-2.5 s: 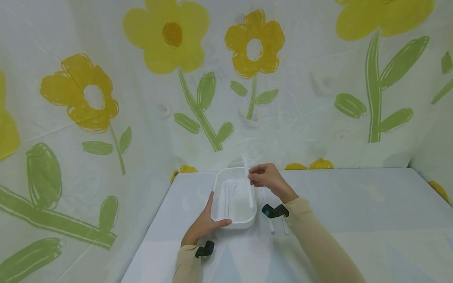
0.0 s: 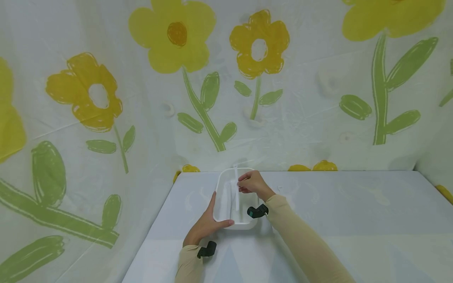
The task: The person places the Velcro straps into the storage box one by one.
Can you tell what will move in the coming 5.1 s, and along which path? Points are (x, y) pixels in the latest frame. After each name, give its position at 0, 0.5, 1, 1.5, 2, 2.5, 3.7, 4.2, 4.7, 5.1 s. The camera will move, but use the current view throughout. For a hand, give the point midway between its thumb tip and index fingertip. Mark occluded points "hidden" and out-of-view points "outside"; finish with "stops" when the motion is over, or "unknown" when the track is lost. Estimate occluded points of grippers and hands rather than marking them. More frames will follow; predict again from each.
white Velcro strap: (237, 189) (237, 190) (237, 190) (236, 190) (236, 190) (233, 200) stops
right hand: (237, 184) (236, 185) (236, 185) (236, 186) (236, 186) (237, 185) (277, 175) (285, 182) (289, 188) (288, 193)

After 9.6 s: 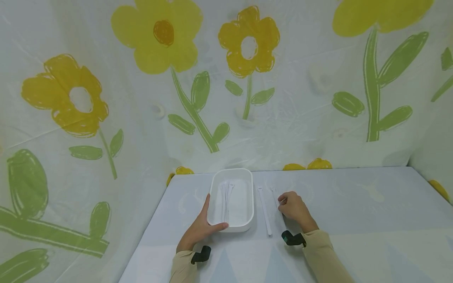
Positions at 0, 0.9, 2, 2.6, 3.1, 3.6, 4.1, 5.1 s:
white Velcro strap: (279, 209) (277, 207) (275, 204) (272, 201) (267, 197) (260, 194) (252, 192) (241, 191)
right hand: (279, 206) (278, 202) (275, 197) (273, 193) (267, 189) (259, 187) (251, 185) (240, 186)

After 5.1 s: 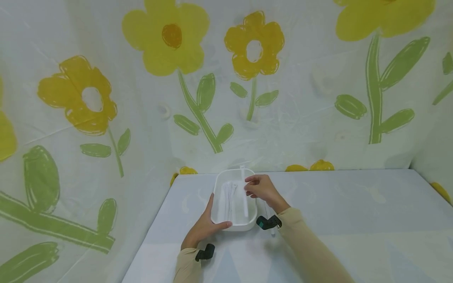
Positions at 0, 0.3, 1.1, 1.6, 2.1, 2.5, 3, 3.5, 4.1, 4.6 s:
white Velcro strap: (244, 191) (241, 193) (237, 195) (237, 196) (237, 197) (235, 203) stops
right hand: (244, 185) (241, 187) (236, 191) (236, 192) (236, 192) (237, 192) (236, 191) (244, 187) (259, 190) (265, 196)

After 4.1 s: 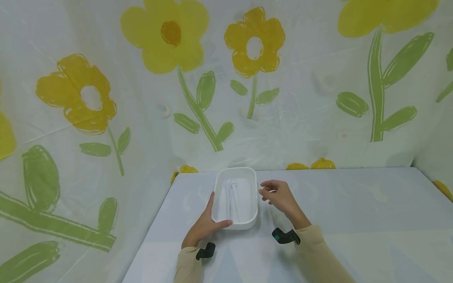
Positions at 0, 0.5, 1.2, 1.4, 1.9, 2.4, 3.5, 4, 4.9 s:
right hand: (259, 188) (266, 195) (269, 200) (269, 202) (268, 203) (265, 206) (263, 210) (268, 210) (273, 211)

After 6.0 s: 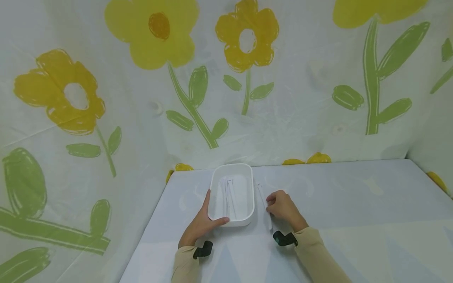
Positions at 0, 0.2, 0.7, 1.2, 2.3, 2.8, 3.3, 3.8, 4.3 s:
white Velcro strap: (265, 207) (265, 207) (265, 201) (264, 191) (247, 180) (242, 181) (239, 186) stops
right hand: (266, 207) (266, 206) (267, 201) (265, 192) (248, 180) (242, 181) (240, 186) stops

